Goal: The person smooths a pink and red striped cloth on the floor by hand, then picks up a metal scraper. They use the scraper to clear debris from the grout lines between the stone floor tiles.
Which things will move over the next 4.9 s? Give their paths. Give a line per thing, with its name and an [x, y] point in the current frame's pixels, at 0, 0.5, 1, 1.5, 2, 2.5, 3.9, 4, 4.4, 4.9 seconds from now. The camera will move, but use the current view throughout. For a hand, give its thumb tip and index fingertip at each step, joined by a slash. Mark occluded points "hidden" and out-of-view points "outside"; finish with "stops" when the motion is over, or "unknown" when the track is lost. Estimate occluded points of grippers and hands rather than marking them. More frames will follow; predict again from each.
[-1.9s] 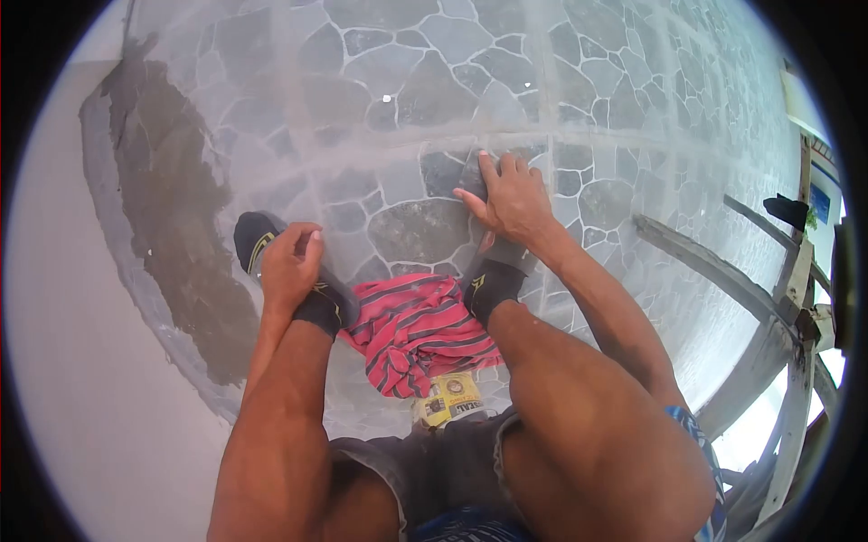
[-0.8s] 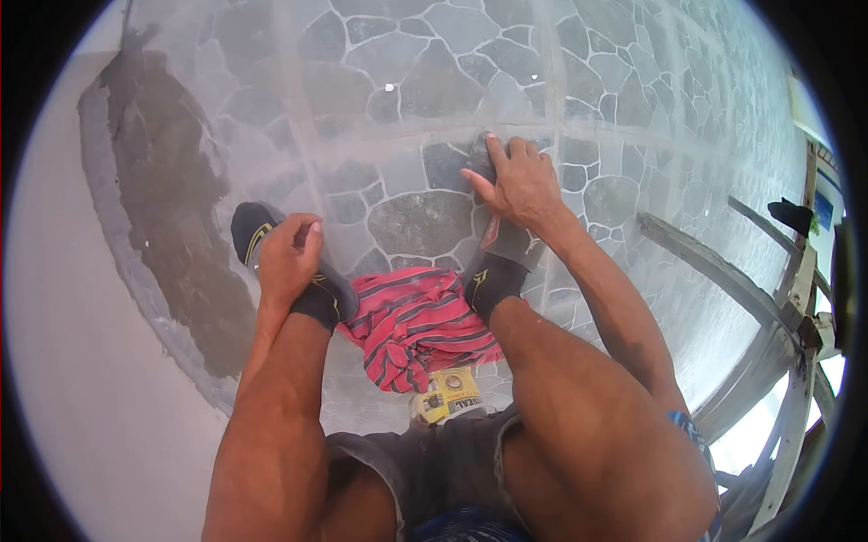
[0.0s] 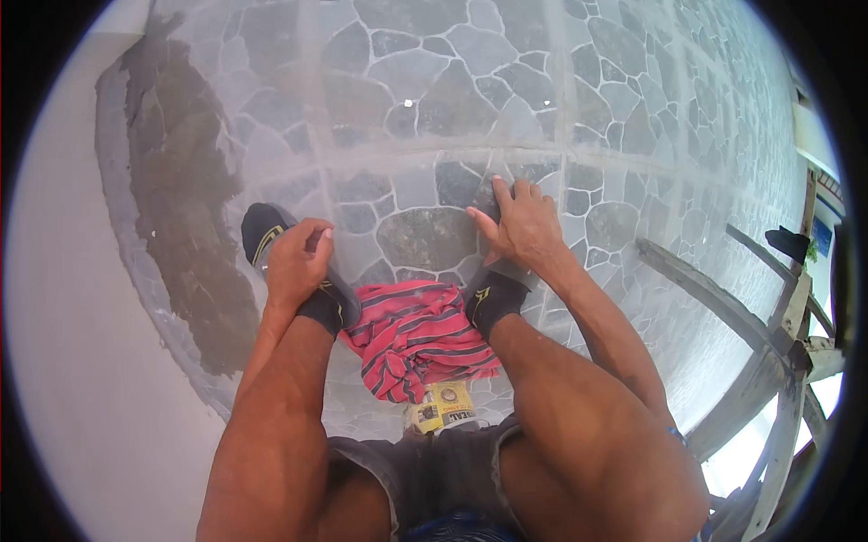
flat dark rectangular scraper: [494, 202] [492, 199] [468, 188] [468, 187] [465, 195] [463, 197] [467, 191] [464, 184] [518, 205] [513, 189]
right hand: [472, 207]/[501, 172] [470, 210]/[498, 174] [453, 212]/[474, 168] [447, 212]/[472, 171] [447, 211]/[469, 169] [452, 214]/[470, 170] [451, 211]/[473, 170] [449, 206]/[473, 164] [504, 217]/[524, 180] [499, 206]/[518, 169]

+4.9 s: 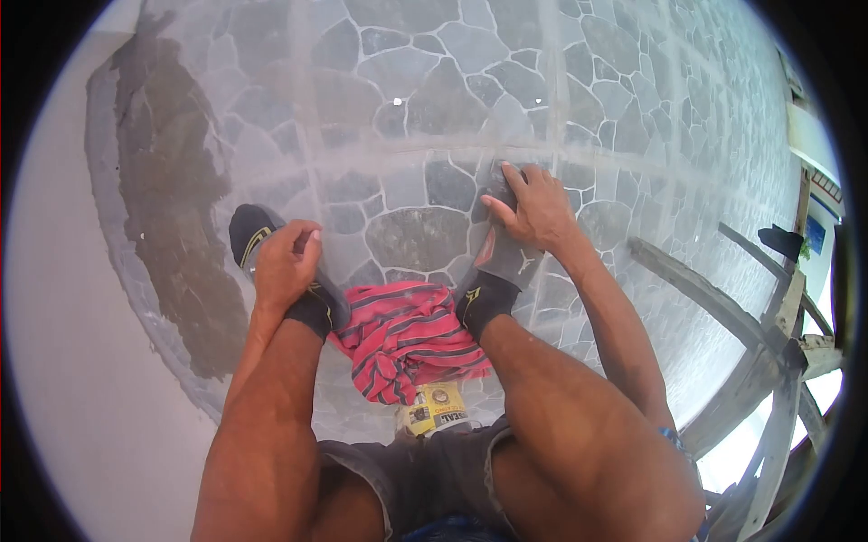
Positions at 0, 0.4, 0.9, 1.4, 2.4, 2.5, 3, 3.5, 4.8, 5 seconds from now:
flat dark rectangular scraper: [503, 188] [500, 185] [499, 201] [500, 184] [500, 193] [497, 201] [498, 183] [504, 199] [399, 221] [391, 223]
right hand: [490, 205]/[509, 168] [485, 204]/[506, 170] [486, 210]/[505, 171] [486, 203]/[505, 165] [487, 208]/[504, 170] [484, 210]/[502, 171] [486, 200]/[501, 162] [490, 212]/[505, 171] [393, 242]/[404, 190] [384, 244]/[393, 194]

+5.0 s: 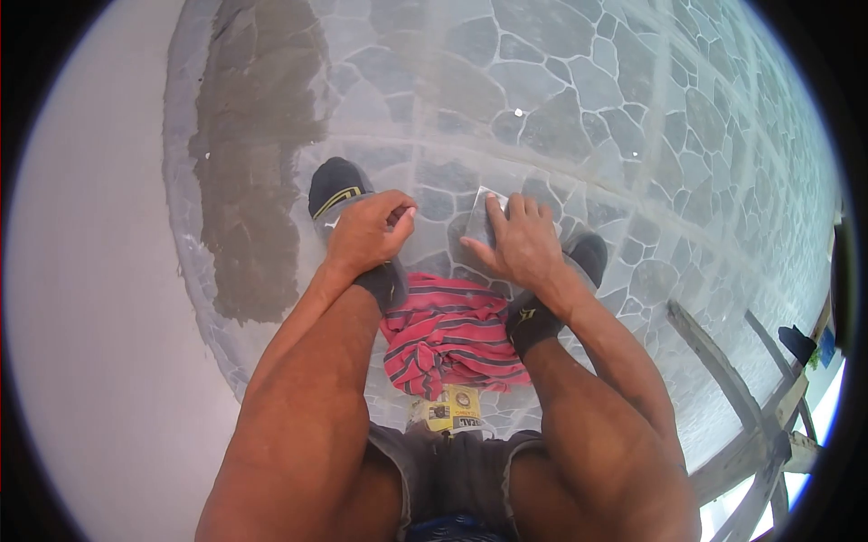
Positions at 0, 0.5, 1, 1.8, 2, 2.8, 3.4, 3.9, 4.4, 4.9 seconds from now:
flat dark rectangular scraper: [484, 224] [484, 205] [487, 211] [486, 214] [492, 197] [490, 215] [484, 216] [484, 190] [485, 210] [482, 187]
right hand: [472, 241]/[494, 197] [463, 225]/[491, 184] [468, 222]/[494, 184] [467, 223]/[494, 185] [470, 215]/[499, 176] [476, 226]/[497, 187] [467, 226]/[491, 186] [467, 209]/[492, 173] [465, 219]/[492, 184] [464, 208]/[491, 173]

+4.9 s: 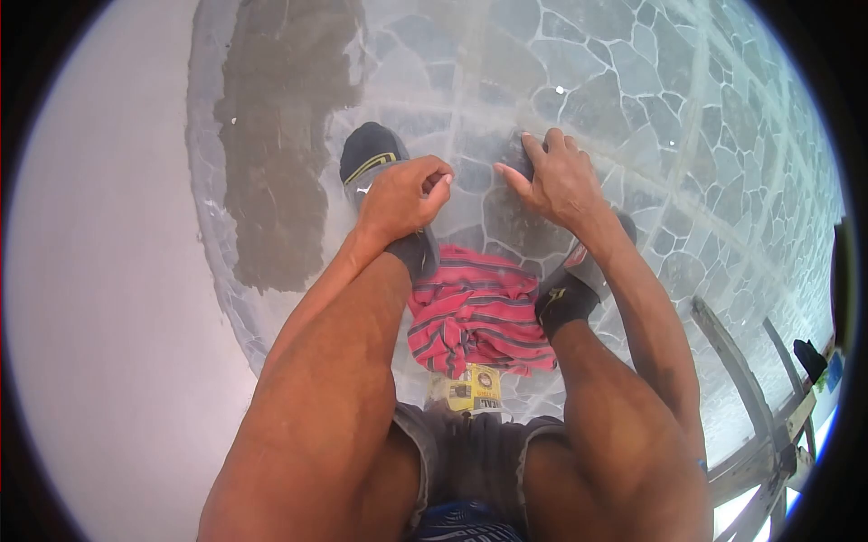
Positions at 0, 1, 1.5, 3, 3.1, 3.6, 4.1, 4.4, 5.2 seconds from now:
flat dark rectangular scraper: [522, 160] [526, 164] [532, 170] [522, 153] [520, 170] [503, 159] [492, 175] [477, 166] [470, 143]
right hand: [503, 180]/[532, 148] [508, 184]/[535, 149] [535, 187]/[539, 150] [536, 170]/[532, 149] [534, 183]/[530, 161] [517, 176]/[514, 161] [502, 177]/[501, 168] [491, 169]/[488, 159] [485, 165]/[481, 156]

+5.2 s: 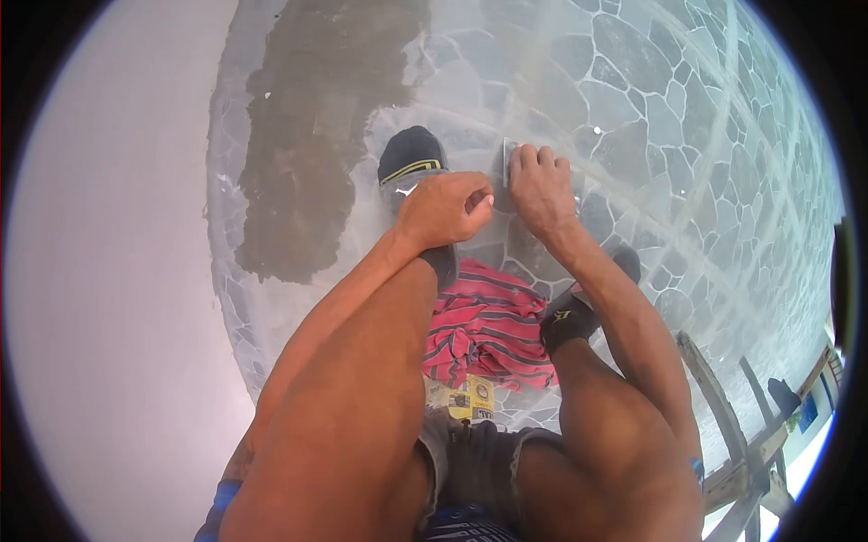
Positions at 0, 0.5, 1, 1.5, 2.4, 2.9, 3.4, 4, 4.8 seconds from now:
flat dark rectangular scraper: [510, 165] [547, 125] [602, 122] [567, 129] [587, 119] [574, 125] [566, 122] [554, 132] [532, 144]
right hand: [520, 189]/[519, 179] [559, 139]/[552, 125] [590, 121]/[584, 114] [573, 130]/[569, 120] [575, 124]/[571, 115] [558, 121]/[552, 106] [551, 112]/[545, 102] [538, 120]/[532, 107] [522, 128]/[517, 113]

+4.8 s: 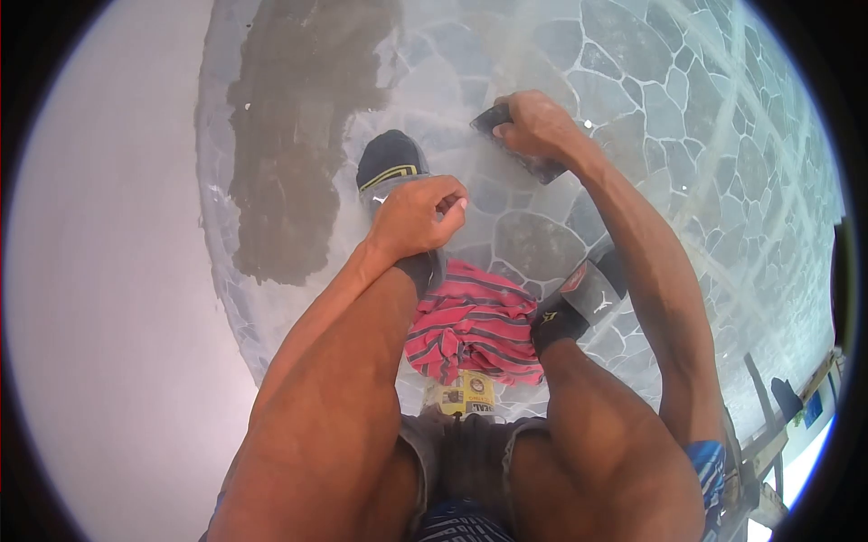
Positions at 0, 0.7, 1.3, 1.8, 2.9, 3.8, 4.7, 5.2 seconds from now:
flat dark rectangular scraper: [515, 142] [640, 209] [608, 157] [630, 181] [607, 194] [615, 174] [625, 179] [613, 172]
right hand: [504, 126]/[499, 109] [638, 187]/[637, 180] [621, 163]/[615, 148] [639, 170]/[639, 158] [615, 171]/[620, 161] [604, 155]/[603, 143] [609, 155]/[613, 150] [593, 144]/[595, 136]

